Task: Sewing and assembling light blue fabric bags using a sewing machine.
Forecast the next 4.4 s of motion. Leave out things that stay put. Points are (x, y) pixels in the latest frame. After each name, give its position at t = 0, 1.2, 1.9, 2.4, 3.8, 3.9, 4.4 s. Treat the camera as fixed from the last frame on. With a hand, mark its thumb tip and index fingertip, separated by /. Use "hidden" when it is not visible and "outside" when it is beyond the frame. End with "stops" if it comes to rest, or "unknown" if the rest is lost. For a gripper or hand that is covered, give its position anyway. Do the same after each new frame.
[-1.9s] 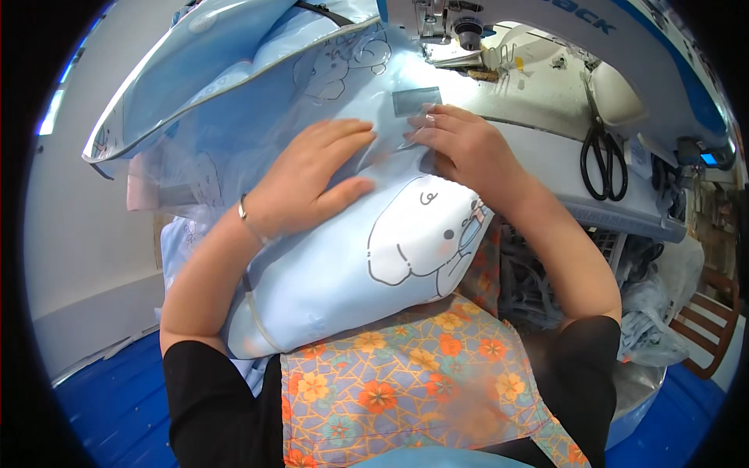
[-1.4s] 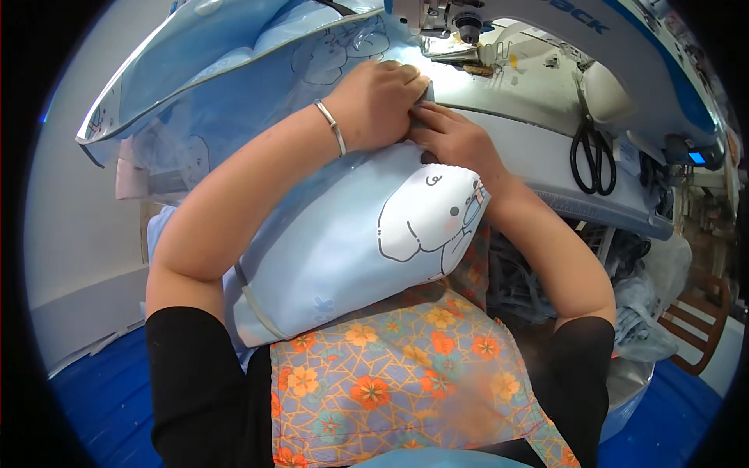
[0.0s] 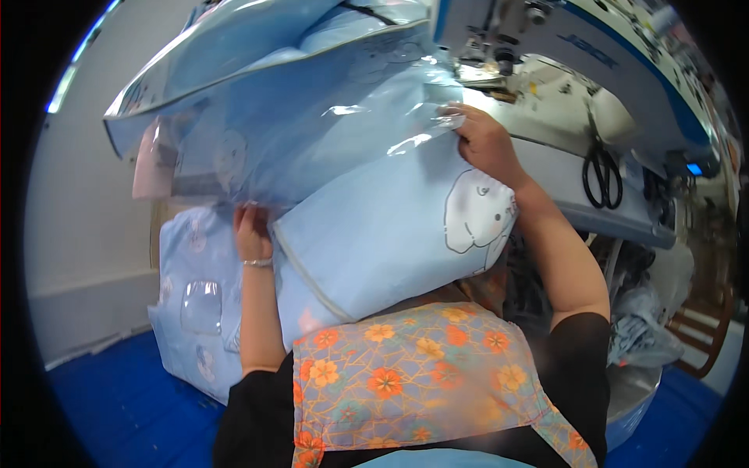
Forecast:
light blue fabric bag: (334, 181) (361, 187) (365, 171) (368, 177) (366, 158) (385, 171) (374, 183)
clear plastic sheet: (269, 146) (274, 121) (292, 95) (296, 92) (222, 40) (222, 40) (281, 92)
left hand: (250, 207)/(245, 200) (409, 147)/(435, 125) (442, 120)/(446, 116) (438, 125)/(447, 115) (325, 41)/(326, 27) (336, 85)/(326, 76) (420, 97)/(437, 73)
right hand: (464, 134)/(440, 118) (466, 176)/(448, 163) (476, 151)/(462, 140) (479, 147)/(464, 134) (486, 132)/(476, 123) (513, 141)/(507, 135) (477, 137)/(465, 115)

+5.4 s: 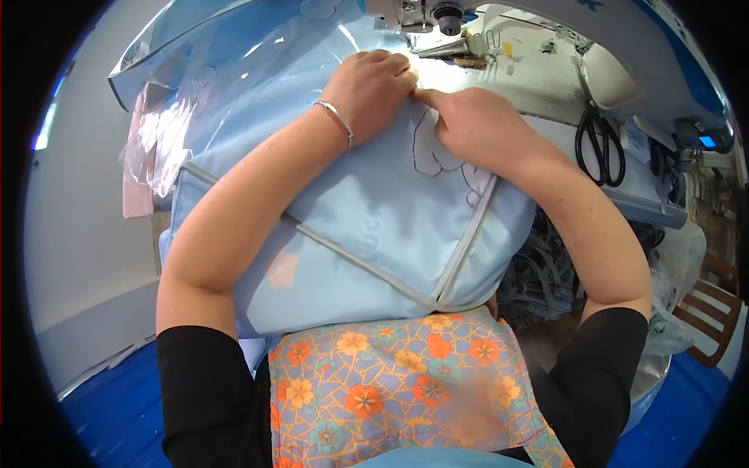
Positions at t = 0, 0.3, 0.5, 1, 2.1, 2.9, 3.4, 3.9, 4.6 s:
light blue fabric bag: (339, 181) (339, 169) (334, 164) (325, 162) (321, 151) (316, 161) (321, 160) (318, 165) (308, 166)
clear plastic sheet: (222, 99) (221, 78) (224, 73) (218, 77) (222, 74) (223, 81) (232, 70) (224, 65) (225, 68)
left hand: (398, 88)/(407, 81) (398, 70)/(410, 61) (399, 69)/(405, 63) (379, 67)/(393, 59) (389, 69)/(387, 68) (393, 74)/(395, 73) (398, 73)/(397, 67) (372, 72)/(382, 65) (389, 80)/(405, 68)
right hand: (448, 119)/(421, 97) (444, 102)/(416, 82) (432, 104)/(414, 84) (422, 100)/(407, 85) (417, 101)/(416, 93) (405, 89)/(412, 93) (404, 80)/(413, 87) (431, 92)/(426, 85) (396, 97)/(407, 102)

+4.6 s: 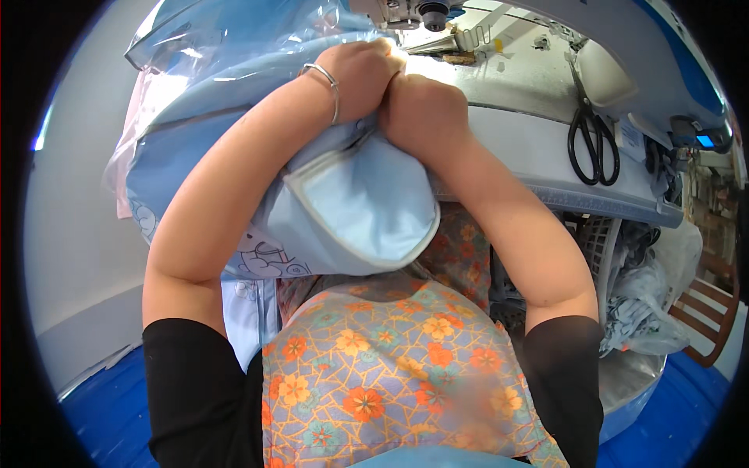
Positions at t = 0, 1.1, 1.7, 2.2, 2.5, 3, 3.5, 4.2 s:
light blue fabric bag: (298, 164) (256, 120) (253, 145) (237, 130) (246, 128) (242, 140) (265, 194) (270, 193)
clear plastic sheet: (217, 64) (212, 15) (212, 15) (212, 15) outside (258, 203) (296, 226) (296, 221)
left hand: (382, 76)/(398, 65) (202, 60)/(201, 52) (215, 74)/(220, 62) (174, 50)/(157, 36) unknown
right hand: (388, 94)/(399, 99) (350, 182)/(329, 148) (322, 277)/(316, 253) (311, 150)/(301, 117) (296, 155)/(289, 125) (319, 170)/(306, 152) (372, 181)/(358, 194) (366, 171)/(367, 162)

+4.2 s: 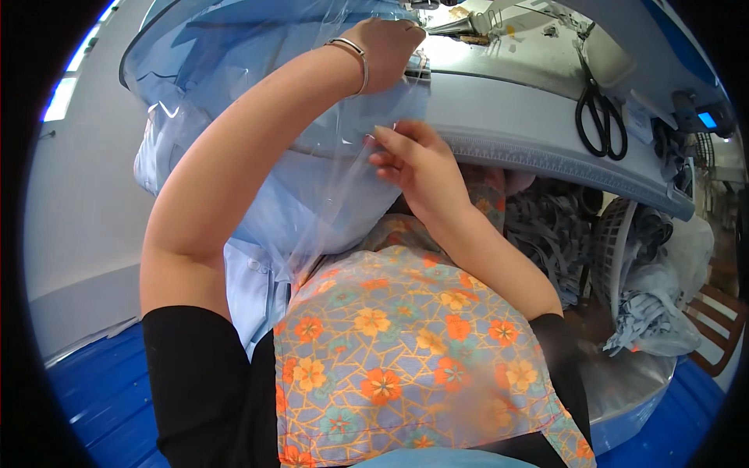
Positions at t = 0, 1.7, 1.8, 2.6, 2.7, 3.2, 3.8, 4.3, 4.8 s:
light blue fabric bag: (293, 152) (288, 103) (288, 102) (265, 95) (260, 89) (277, 100) (287, 91) (274, 109) (279, 102)
clear plastic sheet: (316, 175) (284, 113) (285, 112) (257, 107) (258, 107) (269, 107) (285, 98) (277, 101) (288, 111)
left hand: (396, 57)/(410, 40) (379, 123)/(369, 80) (368, 125)/(355, 79) (342, 91)/(356, 75) (355, 54)/(385, 44) (399, 80)/(413, 54) (411, 72)/(419, 62) (383, 58)/(399, 41) (302, 91)/(326, 64)
right hand: (385, 130)/(386, 126) (431, 155)/(402, 137) (427, 158)/(398, 138) (350, 111)/(343, 107) (356, 98)/(342, 107) (403, 169)/(382, 156) (421, 144)/(401, 123) (652, 249)/(652, 247) (638, 228)/(642, 231)

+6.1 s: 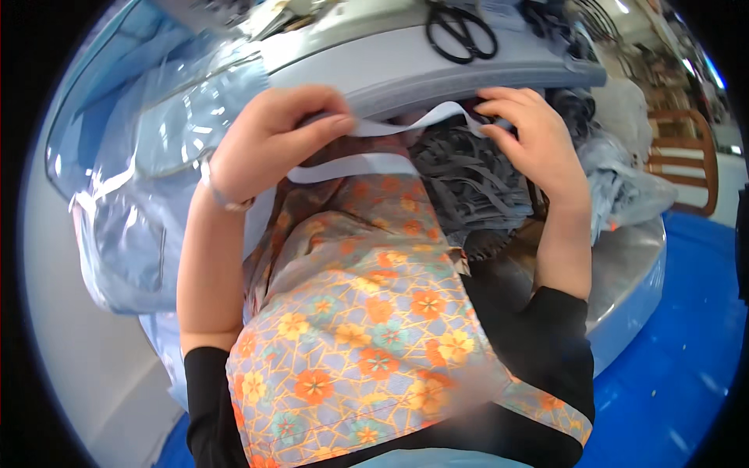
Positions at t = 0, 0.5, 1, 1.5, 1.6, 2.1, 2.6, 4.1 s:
light blue fabric bag: (158, 164) (158, 164) (158, 164) (158, 164) (158, 164) (158, 164) (165, 190) (168, 175)
clear plastic sheet: (158, 175) (158, 175) (158, 175) (150, 179) (147, 189) (169, 199) (179, 203) (170, 187)
light blue ribbon strap: (392, 129) (298, 92) (293, 222) (283, 183) (265, 185) (248, 138) (260, 157) hidden
left hand: (341, 127)/(338, 129) (283, 92)/(307, 106) (278, 236)/(283, 235) (248, 115)/(248, 111) (219, 96)/(220, 99) (241, 73)/(237, 72) (244, 68)/(239, 67) (244, 81)/(252, 69)
right hand: (493, 121)/(485, 105) (345, 26)/(340, 62) (306, 137)/(280, 132) (166, 107)/(150, 104) (198, 130)/(184, 129) (287, 151)/(268, 139) (264, 109)/(255, 103) (276, 96)/(258, 84)

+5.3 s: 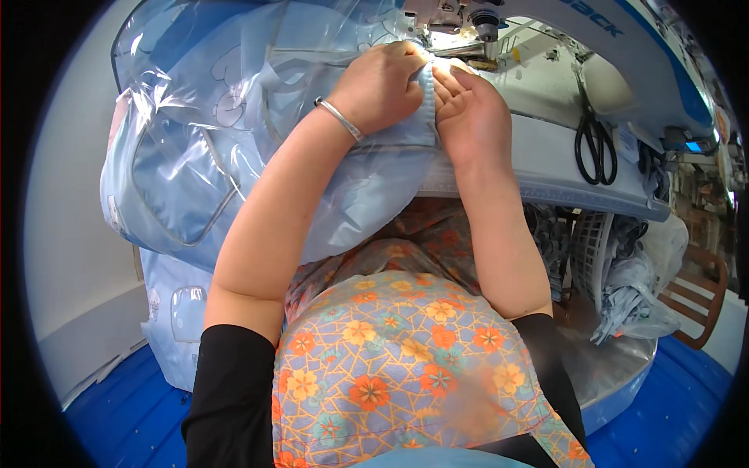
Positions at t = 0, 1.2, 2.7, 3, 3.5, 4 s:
light blue fabric bag: (258, 129) (259, 134) (270, 114) (272, 111) (289, 97) (277, 109)
clear plastic sheet: (252, 140) (252, 146) (260, 128) (261, 125) (274, 112) (268, 120)
left hand: (411, 81)/(419, 67) (413, 80)/(417, 71) (404, 128)/(413, 118) (415, 128)/(416, 123) (412, 107)/(416, 104) (370, 111)/(378, 91)
right hand: (460, 69)/(448, 60) (434, 126)/(430, 120) (414, 180)/(402, 158) (429, 161)/(417, 148) (425, 140)/(411, 120) (380, 188)/(381, 137)

